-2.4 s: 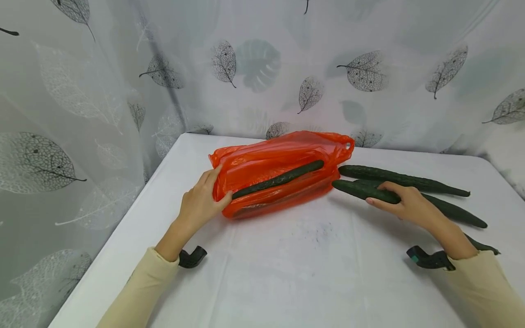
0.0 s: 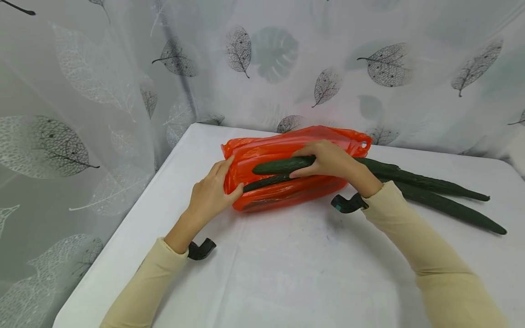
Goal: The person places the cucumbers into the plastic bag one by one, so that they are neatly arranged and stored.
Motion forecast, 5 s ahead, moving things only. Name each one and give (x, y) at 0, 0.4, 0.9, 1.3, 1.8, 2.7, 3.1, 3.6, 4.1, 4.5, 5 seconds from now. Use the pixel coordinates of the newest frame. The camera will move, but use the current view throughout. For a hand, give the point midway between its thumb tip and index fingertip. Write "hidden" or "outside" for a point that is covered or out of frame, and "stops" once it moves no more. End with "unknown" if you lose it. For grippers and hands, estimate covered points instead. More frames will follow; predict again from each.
dark green cucumber: (326, 164) (309, 163) (295, 163) (289, 163) (287, 165) (286, 167) (288, 167) stops
right hand: (293, 170) (280, 172) (272, 172) (269, 172) (270, 173) (274, 170) (277, 171) (281, 171) (290, 163) (297, 166) (312, 165)

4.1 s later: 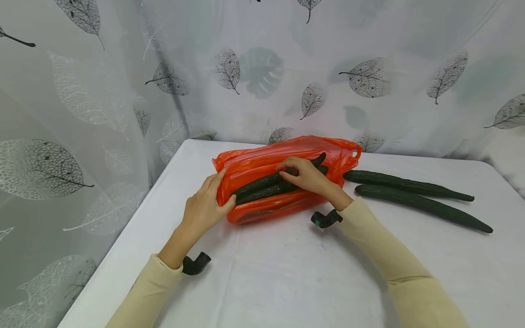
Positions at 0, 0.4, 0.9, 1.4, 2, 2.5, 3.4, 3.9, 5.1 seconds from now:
right hand: (281, 173) (287, 175) (301, 173) (318, 173) (342, 180) (366, 182) (394, 189) (401, 196) (397, 195)

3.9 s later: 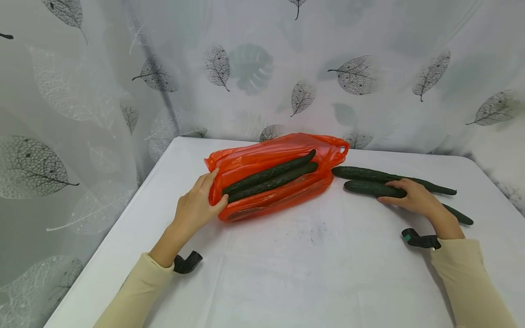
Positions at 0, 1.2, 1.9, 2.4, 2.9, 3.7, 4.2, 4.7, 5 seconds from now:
dark green cucumber: (410, 197) (407, 199) (403, 189) (390, 180) (367, 172) (334, 169) (316, 169) (296, 167) (284, 164)
right hand: (388, 192) (384, 191) (377, 181) (362, 176) (344, 174) (309, 172) (290, 172) (274, 170) (267, 171)

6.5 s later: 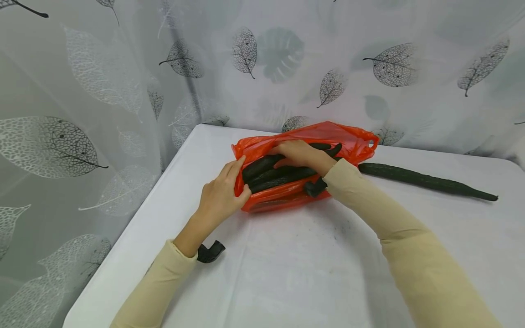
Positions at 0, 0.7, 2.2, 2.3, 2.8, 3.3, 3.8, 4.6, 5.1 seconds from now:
right hand: (272, 163) (272, 165) (289, 168) (292, 168) (309, 167) (333, 160) (371, 149) (407, 159) (408, 172)

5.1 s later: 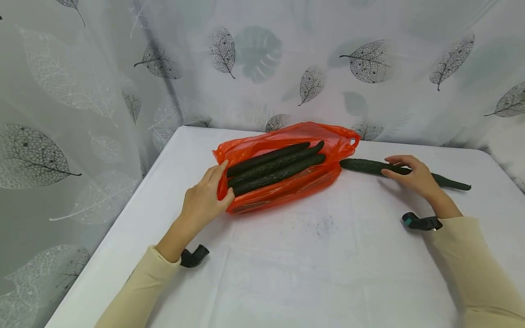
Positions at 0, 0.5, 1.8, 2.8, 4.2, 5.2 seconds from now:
dark green cucumber: (405, 173) (404, 173) (417, 187) (416, 177) (339, 161) (307, 155)
right hand: (387, 166) (388, 171) (395, 182) (396, 175) (325, 162) (287, 155)

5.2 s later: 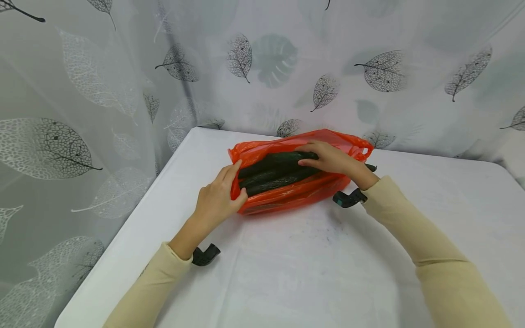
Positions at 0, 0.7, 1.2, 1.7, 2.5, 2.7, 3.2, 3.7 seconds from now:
dark green cucumber: (322, 159) (311, 154) (302, 151) (295, 148) (289, 150) stops
right hand: (300, 159) (291, 153) (283, 153) (280, 152) (276, 151) (277, 151) (285, 151) (288, 153)

